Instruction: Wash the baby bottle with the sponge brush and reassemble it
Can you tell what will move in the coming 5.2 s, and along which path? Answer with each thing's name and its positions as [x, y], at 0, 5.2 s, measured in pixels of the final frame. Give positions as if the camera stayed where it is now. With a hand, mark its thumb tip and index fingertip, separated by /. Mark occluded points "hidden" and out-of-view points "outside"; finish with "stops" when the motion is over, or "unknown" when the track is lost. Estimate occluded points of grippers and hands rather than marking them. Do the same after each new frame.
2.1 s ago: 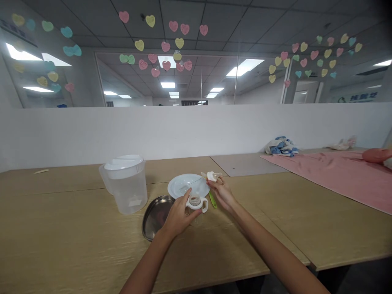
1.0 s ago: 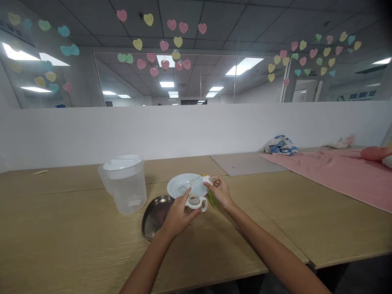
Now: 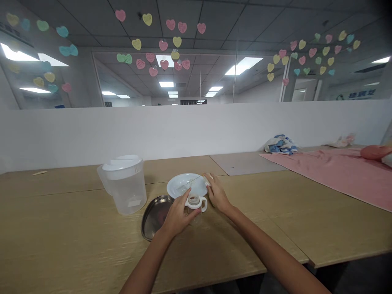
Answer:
left hand: [199, 209]/[192, 189] [150, 190]/[140, 178]
right hand: [209, 186]/[203, 175] [219, 183]/[215, 182]

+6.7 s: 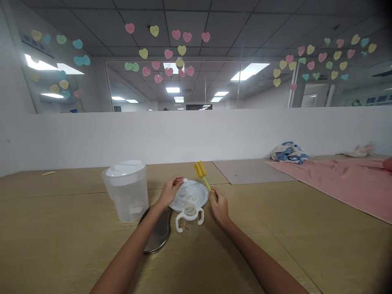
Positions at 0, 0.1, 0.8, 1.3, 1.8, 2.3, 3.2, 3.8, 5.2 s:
yellow sponge brush with green handle: [205, 179] [205, 179] [203, 179] [197, 183] [198, 182] [196, 183] [234, 179] [217, 173] [233, 173]
clear straw with white weighted ball: [184, 185] [185, 183] [171, 182] [179, 186] [182, 183] [176, 176] [152, 213] [155, 211] [148, 226]
left hand: [183, 181]/[184, 179] [184, 180]/[185, 178] [184, 185]/[180, 181] [182, 181]/[181, 179] [187, 184]/[187, 184] [182, 174]/[183, 172] [158, 201]/[157, 211] [158, 208]/[160, 212] [157, 215]/[159, 218]
right hand: [211, 192]/[208, 189] [211, 192]/[208, 189] [210, 193]/[207, 189] [206, 198]/[203, 192] [207, 198]/[203, 192] [208, 196]/[204, 191] [231, 188]/[230, 189] [220, 179]/[221, 181] [230, 183]/[232, 185]

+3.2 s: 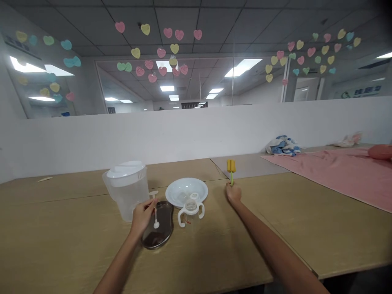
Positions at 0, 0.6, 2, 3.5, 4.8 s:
yellow sponge brush with green handle: [232, 174] [215, 170] [230, 169] [199, 173] [187, 192]
clear straw with white weighted ball: [156, 210] [157, 213] [158, 223] [156, 232] [156, 232]
clear silicone nipple: [183, 197] [183, 197] [183, 197] [175, 190] [164, 188]
left hand: [159, 199]/[159, 209] [160, 206]/[162, 209] [159, 212]/[161, 215] [175, 188]/[177, 188] [164, 195]/[163, 182]
right hand: [229, 183]/[229, 184] [218, 175]/[219, 177] [228, 178]/[230, 180] [206, 178]/[206, 188] [196, 190]/[204, 196]

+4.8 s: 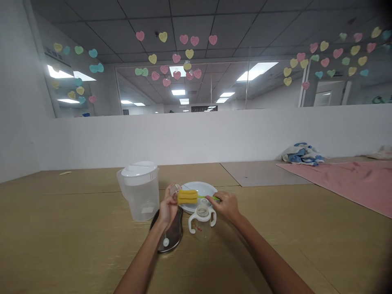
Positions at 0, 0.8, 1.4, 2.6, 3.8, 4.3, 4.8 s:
yellow sponge brush with green handle: [197, 197] [204, 187] [205, 188] [206, 186] [209, 190] [207, 192] [208, 189]
clear silicone nipple: [175, 190] [169, 199] [173, 204] [163, 212] hidden hidden hidden
clear dome bottle cap: hidden hidden hidden hidden [172, 212] [171, 219] [172, 208]
left hand: [175, 198]/[174, 184] [168, 196]/[169, 194] [175, 202]/[175, 205] unknown
right hand: [207, 195]/[215, 202] [214, 191]/[221, 195] [214, 189]/[222, 194] [216, 188]/[221, 195] [222, 189]/[224, 199] stops

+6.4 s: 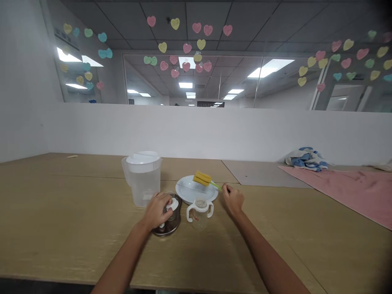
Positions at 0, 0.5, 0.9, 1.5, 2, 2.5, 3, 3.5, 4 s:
clear baby bottle with white handles: [200, 213] [200, 213] [200, 213] [188, 206] [185, 194] [178, 172] [200, 212] [198, 214] [198, 214]
white screw collar ring: [173, 204] [171, 211] [172, 213] hidden hidden [171, 214] stops
yellow sponge brush with green handle: [210, 182] [208, 184] [207, 184] [213, 191] [203, 193] [223, 181] [222, 195] hidden hidden
left hand: [171, 208]/[171, 206] [172, 214]/[174, 207] [177, 208]/[177, 201] [199, 208]/[192, 192] [191, 195]/[198, 186] [188, 171]/[180, 163] [207, 213]/[200, 198] [168, 199]/[169, 202] [165, 205]/[165, 208]
right hand: [225, 185]/[224, 192] [223, 185]/[223, 193] [223, 185]/[222, 193] [227, 186]/[227, 197] [213, 187]/[217, 196] [230, 187]/[231, 194] [223, 195]/[224, 199] [210, 184]/[207, 184] [198, 189]/[192, 191]

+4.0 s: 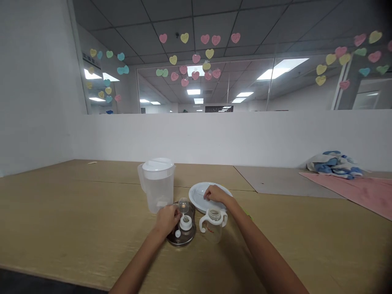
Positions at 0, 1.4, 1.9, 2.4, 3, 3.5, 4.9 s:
clear straw with white weighted ball: [178, 225] [199, 194] [198, 195] [200, 197] hidden hidden [204, 196]
thin wire straw brush: [203, 195] [204, 173] [200, 185] [200, 187] hidden hidden [210, 186]
left hand: [178, 213]/[178, 217] [199, 195]/[201, 194] [197, 194]/[199, 195] [200, 196]/[203, 200] [199, 197]/[202, 197] [200, 196]/[202, 199] [201, 197]/[205, 200]
right hand: [211, 197]/[204, 199] [203, 179]/[198, 182] [196, 185]/[198, 189] [195, 178]/[194, 183] [189, 188]/[198, 195] [191, 189]/[202, 197] [215, 178]/[208, 180]

